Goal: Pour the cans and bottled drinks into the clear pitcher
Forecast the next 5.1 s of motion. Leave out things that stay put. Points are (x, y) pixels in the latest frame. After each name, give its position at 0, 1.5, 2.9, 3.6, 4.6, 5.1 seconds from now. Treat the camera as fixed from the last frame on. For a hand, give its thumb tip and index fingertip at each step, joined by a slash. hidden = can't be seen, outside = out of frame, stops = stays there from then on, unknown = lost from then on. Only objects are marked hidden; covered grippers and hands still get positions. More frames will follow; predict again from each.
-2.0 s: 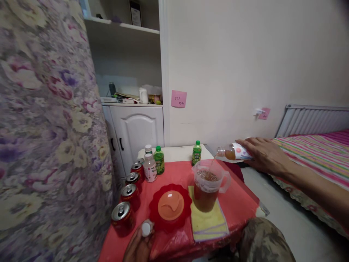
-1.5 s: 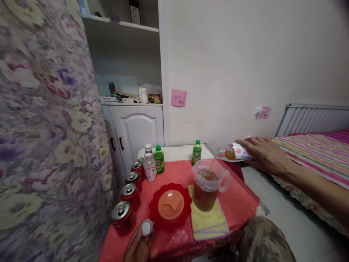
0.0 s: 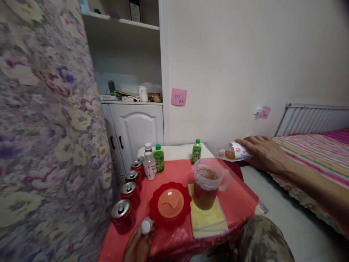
clear bottle with white label: (236, 151) (234, 150) (222, 157) (226, 157) (230, 157) (238, 158)
left hand: (144, 232)/(141, 215) (142, 228)/(143, 216) (143, 228)/(144, 220) (143, 229)/(143, 221) (141, 229)/(142, 220) (139, 242)/(138, 229)
right hand: (243, 155)/(236, 142) (244, 150)/(233, 141) (225, 150)/(215, 150) (230, 152)/(219, 150) (237, 152)/(224, 150) (238, 168)/(233, 154)

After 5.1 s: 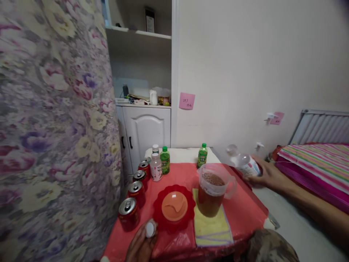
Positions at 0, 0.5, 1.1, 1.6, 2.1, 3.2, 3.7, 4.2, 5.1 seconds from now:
clear bottle with white label: (245, 164) (209, 228) (211, 232) (212, 233) (212, 237) (211, 239) (208, 238) (207, 235) (204, 236)
white bottle cap: (150, 229) (168, 221) (196, 207) (198, 213) (201, 217) (198, 216) (197, 215) (195, 213) (193, 218)
right hand: (245, 175)/(241, 160) (224, 261)/(198, 212) (217, 259)/(201, 216) (213, 261)/(199, 217) outside/(198, 222) outside/(197, 224) outside/(196, 223) outside/(195, 220) (203, 244)/(193, 220)

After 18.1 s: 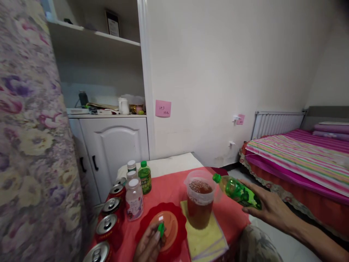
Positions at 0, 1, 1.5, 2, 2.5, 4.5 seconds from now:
green tea bottle: (237, 191) (234, 180) (232, 179) (232, 176) (231, 174) (230, 169)
right hand: (244, 206)/(238, 181) (244, 189)/(236, 168) (243, 187)/(234, 167) (243, 184)/(234, 165) (242, 180)/(232, 162) (242, 175)/(233, 159)

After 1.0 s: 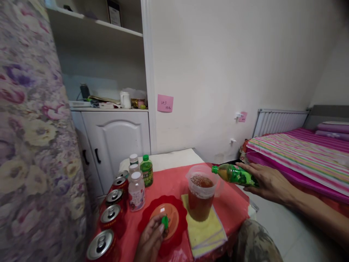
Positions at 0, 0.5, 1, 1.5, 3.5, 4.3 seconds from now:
green tea bottle: (234, 175) (233, 174) (233, 171) (232, 169) (231, 164) (232, 164)
right hand: (245, 184)/(237, 164) (244, 182)/(236, 163) (244, 179)/(236, 161) (244, 175)/(234, 157) (243, 171)/(235, 154) (243, 170)/(236, 153)

